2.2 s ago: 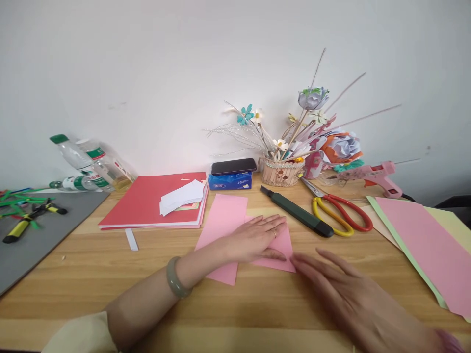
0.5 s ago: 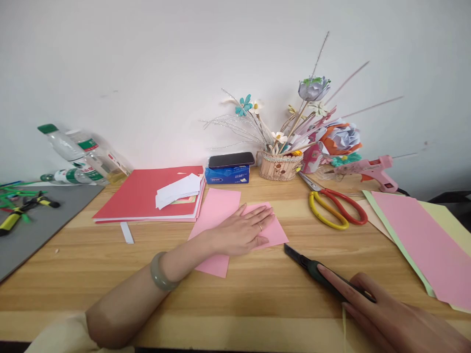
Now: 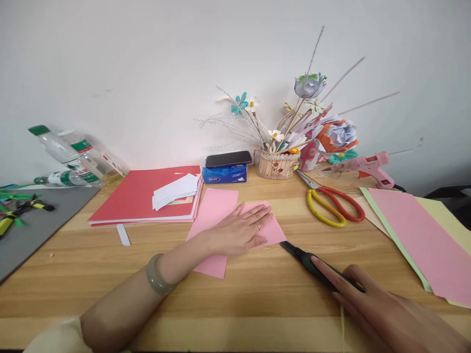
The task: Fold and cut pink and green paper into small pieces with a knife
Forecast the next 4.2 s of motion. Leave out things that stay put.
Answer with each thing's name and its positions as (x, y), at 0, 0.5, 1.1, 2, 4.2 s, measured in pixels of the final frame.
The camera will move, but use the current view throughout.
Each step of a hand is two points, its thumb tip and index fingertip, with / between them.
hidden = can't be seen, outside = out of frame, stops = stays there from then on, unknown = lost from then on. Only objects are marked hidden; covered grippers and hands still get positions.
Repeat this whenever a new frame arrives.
dark green utility knife: (320, 271) (322, 269) (321, 263) (310, 246) (327, 225)
pink paper piece: (262, 225) (262, 225) (262, 225) (264, 225) (267, 204)
pink paper piece: (213, 222) (213, 222) (213, 222) (213, 222) (232, 223)
left hand: (269, 241)/(275, 215) (268, 242)/(274, 215) (269, 241)/(275, 215) (268, 241)/(270, 212) (251, 221)/(254, 202)
right hand: (375, 302)/(317, 258) (372, 302)/(318, 258) (375, 292)/(312, 249) (354, 269)/(302, 233) (350, 247)/(330, 214)

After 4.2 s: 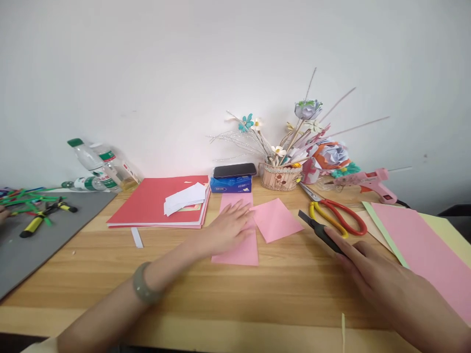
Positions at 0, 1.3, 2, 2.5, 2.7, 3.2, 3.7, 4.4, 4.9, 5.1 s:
pink paper piece: (236, 230) (231, 281) (232, 256) (234, 257) (232, 258) (245, 247) (243, 234) stops
left hand: (254, 230)/(257, 212) (214, 286)/(230, 279) (217, 274)/(223, 261) (228, 263)/(221, 261) (224, 242)/(222, 233) (231, 236)/(221, 236) (225, 219)/(220, 220) stops

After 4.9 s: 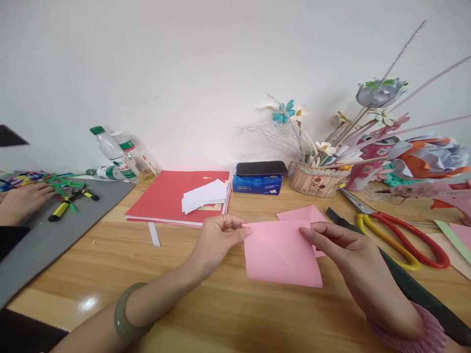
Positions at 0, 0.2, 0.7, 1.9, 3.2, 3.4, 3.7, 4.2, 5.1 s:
pink paper piece: (281, 252) (281, 252) (281, 251) (268, 277) (269, 280) (270, 280) (270, 280) (278, 279) (262, 285)
left hand: (253, 230)/(248, 229) (254, 230)/(247, 229) (252, 231)/(247, 230) (236, 254)/(235, 256) (251, 315)/(261, 259) (251, 322)/(262, 259) (257, 325)/(264, 262) (247, 250)/(255, 256) (270, 299)/(280, 261)
right hand: (301, 230)/(300, 236) (301, 229)/(299, 235) (301, 229)/(299, 236) (287, 252)/(289, 263) (297, 304)/(277, 259) (302, 318)/(279, 258) (282, 325)/(282, 262) (285, 301)/(276, 276) (287, 319)/(263, 296)

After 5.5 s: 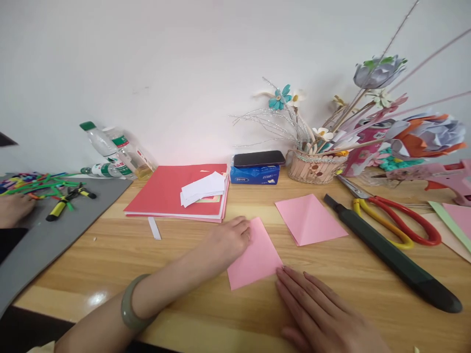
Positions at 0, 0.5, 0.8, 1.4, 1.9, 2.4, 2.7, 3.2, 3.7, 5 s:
pink paper piece: (252, 253) (248, 252) (250, 256) (257, 254) (257, 253) (256, 253) (256, 253) (256, 254) (256, 254) (262, 261)
left hand: (251, 242)/(253, 231) (265, 253)/(272, 231) (262, 261)/(268, 225) (244, 244)/(258, 230) (232, 227)/(248, 232) (231, 228)/(249, 231) (229, 229)/(249, 232) (229, 227)/(249, 233) (231, 231)/(249, 236) (259, 244)/(278, 238)
right hand: (285, 322)/(274, 285) (283, 300)/(267, 264) (283, 296)/(270, 263) (258, 272)/(246, 254) (260, 272)/(243, 257) (265, 271)/(241, 256) (264, 272)/(239, 256) (260, 275)/(238, 258) (261, 275)/(238, 262) (303, 270)/(280, 245)

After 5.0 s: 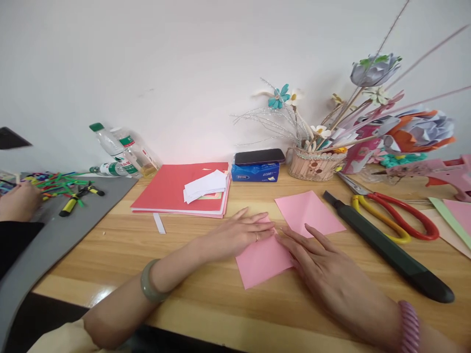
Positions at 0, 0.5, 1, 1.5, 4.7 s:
pink paper piece: (262, 254) (260, 250) (259, 240) (261, 247) hidden
left hand: (260, 238)/(278, 233) (250, 223)/(263, 222) (289, 267)/(292, 240) (269, 223)/(270, 215) unknown
right hand: (301, 262)/(279, 239) (319, 296)/(286, 272) (305, 300)/(285, 269) (301, 297)/(285, 269) unknown

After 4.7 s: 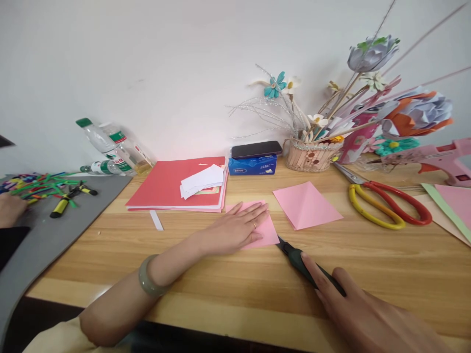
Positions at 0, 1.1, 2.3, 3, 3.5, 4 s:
dark green utility knife: hidden (301, 246) (298, 239) (294, 232) (296, 203) hidden

